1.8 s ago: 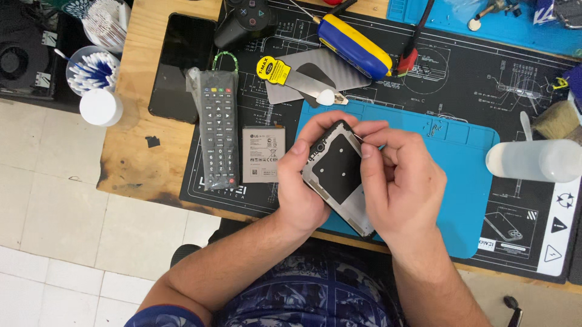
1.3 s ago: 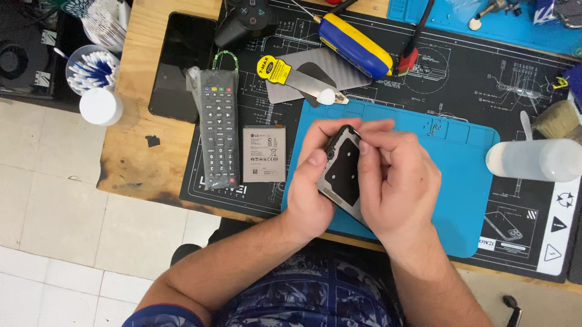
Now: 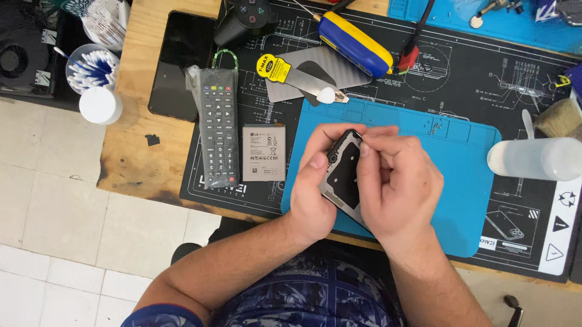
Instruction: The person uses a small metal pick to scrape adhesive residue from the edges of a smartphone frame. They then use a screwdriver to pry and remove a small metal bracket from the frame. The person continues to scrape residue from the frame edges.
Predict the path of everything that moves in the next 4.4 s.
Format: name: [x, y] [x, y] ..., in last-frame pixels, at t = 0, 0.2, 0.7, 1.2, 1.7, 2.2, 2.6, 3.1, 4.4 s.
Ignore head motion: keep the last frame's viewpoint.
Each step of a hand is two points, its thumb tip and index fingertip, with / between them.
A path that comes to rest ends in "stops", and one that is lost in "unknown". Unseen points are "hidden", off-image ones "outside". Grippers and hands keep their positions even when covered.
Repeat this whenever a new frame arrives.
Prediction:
smartphone frame: [352, 182] [349, 179] [353, 180] [355, 188] [357, 188] [357, 186] [365, 194] [375, 202] [324, 185]
small thin metal pick: [360, 136] [359, 136] hidden hidden hidden hidden [383, 148] [384, 146] [394, 154]
left hand: [323, 155]/[362, 128] [322, 153]/[367, 124] [330, 157]/[371, 130] [326, 154]/[366, 138] [327, 155]/[366, 135] [331, 158]/[363, 136] [353, 180]/[370, 150] [374, 198]/[390, 146] [297, 108]/[358, 123]
right hand: [373, 144]/[367, 143] [376, 145]/[369, 147] [378, 140]/[370, 139] [377, 142]/[371, 140] [377, 145]/[372, 141] [373, 143]/[375, 133] [386, 141]/[380, 139] [399, 139]/[399, 139] [344, 53]/[362, 32]

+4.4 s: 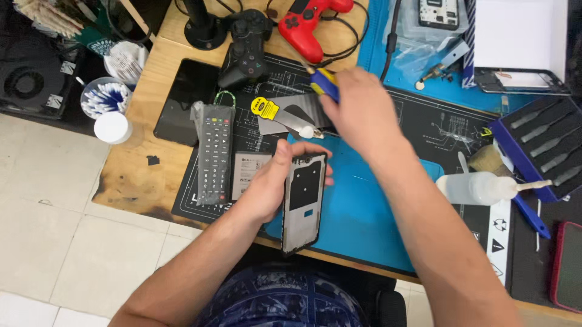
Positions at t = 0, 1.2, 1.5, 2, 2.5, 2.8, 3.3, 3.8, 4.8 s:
smartphone frame: [304, 202] [271, 204] stops
blue and yellow electric screwdriver: [335, 91] [381, 204] [379, 209] [381, 207] [382, 206] [381, 205] [382, 206] stops
left hand: [285, 137]/[332, 153] [279, 132]/[308, 165] [277, 133]/[309, 166] [279, 133]/[309, 168] stops
right hand: [322, 100]/[337, 85] [388, 213]/[369, 183] [385, 219]/[363, 189] [388, 217]/[366, 188] [391, 216]/[370, 186] [391, 215]/[370, 186] [392, 216]/[371, 186] [394, 218]/[371, 188] [394, 220]/[369, 192]

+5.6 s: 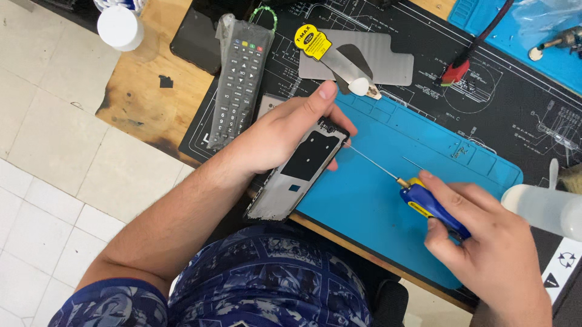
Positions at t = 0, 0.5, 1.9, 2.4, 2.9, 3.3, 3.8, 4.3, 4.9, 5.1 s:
blue and yellow electric screwdriver: [435, 208] [436, 208] [436, 209] [435, 210] [435, 212] [434, 212] [435, 211] [451, 216] [446, 210] [445, 210]
left hand: [330, 81]/[354, 142] [331, 84]/[353, 141] [330, 81]/[356, 142] [332, 82]/[355, 142] [330, 82]/[353, 141] [332, 81]/[355, 139] [331, 81]/[355, 140] [302, 60]/[357, 120] [303, 64]/[356, 135] [303, 63]/[357, 136]
right hand: [439, 219]/[423, 178] [441, 221]/[423, 177] [440, 222]/[425, 175] [440, 222]/[423, 178] [438, 224]/[423, 179] [436, 224]/[422, 179] [441, 224]/[425, 176] [448, 223]/[446, 178] [440, 217]/[440, 177] [438, 216]/[439, 178]

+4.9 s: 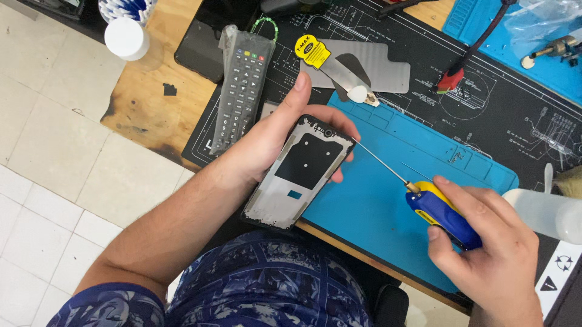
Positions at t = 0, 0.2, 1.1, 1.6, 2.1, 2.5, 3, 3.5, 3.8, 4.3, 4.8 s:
smartphone frame: [298, 174] [298, 173] [314, 149] [313, 154] stops
blue and yellow electric screwdriver: [444, 214] [443, 214] [367, 201] [359, 198] [360, 198] [360, 196] [360, 196] [358, 199] [358, 200] [391, 192] [407, 185]
left hand: [304, 74]/[355, 142] [304, 73]/[356, 143] [277, 88]/[331, 84] [280, 97]/[334, 91] [283, 97]/[334, 91] [283, 96]/[334, 91] [281, 96]/[331, 91] [285, 95]/[335, 92] [285, 97]/[336, 93] [276, 90]/[330, 89] [278, 92]/[334, 81]
right hand: [438, 222]/[438, 182] [436, 220]/[437, 183] [368, 213]/[356, 166] [359, 211]/[350, 165] [360, 210]/[348, 166] [362, 210]/[350, 165] [361, 210]/[351, 166] [359, 212]/[348, 170] [358, 212]/[348, 170] [391, 209]/[386, 159] [406, 196]/[407, 149]

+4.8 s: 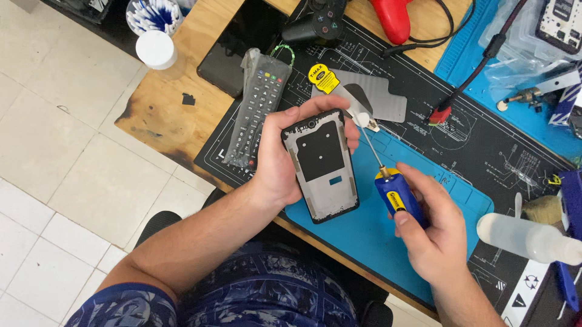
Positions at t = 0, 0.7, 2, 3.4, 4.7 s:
smartphone frame: [321, 165] [321, 161] [320, 162] [351, 203] [376, 228]
blue and yellow electric screwdriver: [400, 201] [405, 201] [409, 192] [462, 186] [446, 173]
left hand: [298, 110]/[347, 106] [294, 106]/[339, 110] [286, 97]/[337, 106] [331, 234]/[327, 157] [379, 190]/[396, 190]
right hand: [400, 211]/[401, 169] [406, 209]/[411, 162] [410, 199]/[409, 160] [452, 185]/[477, 150] [432, 182]/[455, 144]

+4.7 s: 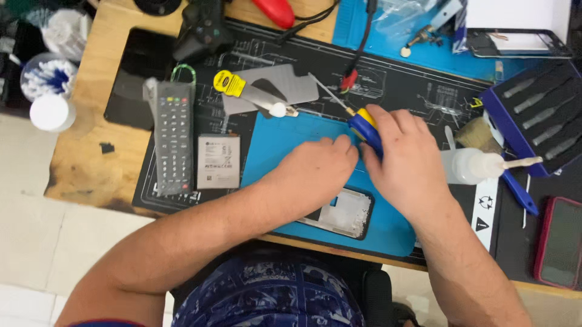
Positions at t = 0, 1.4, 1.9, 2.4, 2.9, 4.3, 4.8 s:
small thin metal pick: hidden hidden [328, 111] [316, 114] [302, 117] [343, 97] hidden
blue and yellow electric screwdriver: [373, 134] [407, 112] [400, 110] [371, 111] [356, 122] [400, 119] [357, 132]
left hand: [326, 169]/[340, 165] [316, 153]/[318, 146] [301, 122]/[309, 132] [305, 119]/[304, 121] [316, 115]/[291, 113] [339, 106]/[304, 109] [335, 91]/[295, 92]
right hand: [364, 146]/[370, 106] [394, 121]/[420, 79] [388, 121]/[410, 79] [362, 121]/[376, 80] [367, 120]/[346, 94] [416, 110]/[390, 89] [368, 120]/[339, 102]

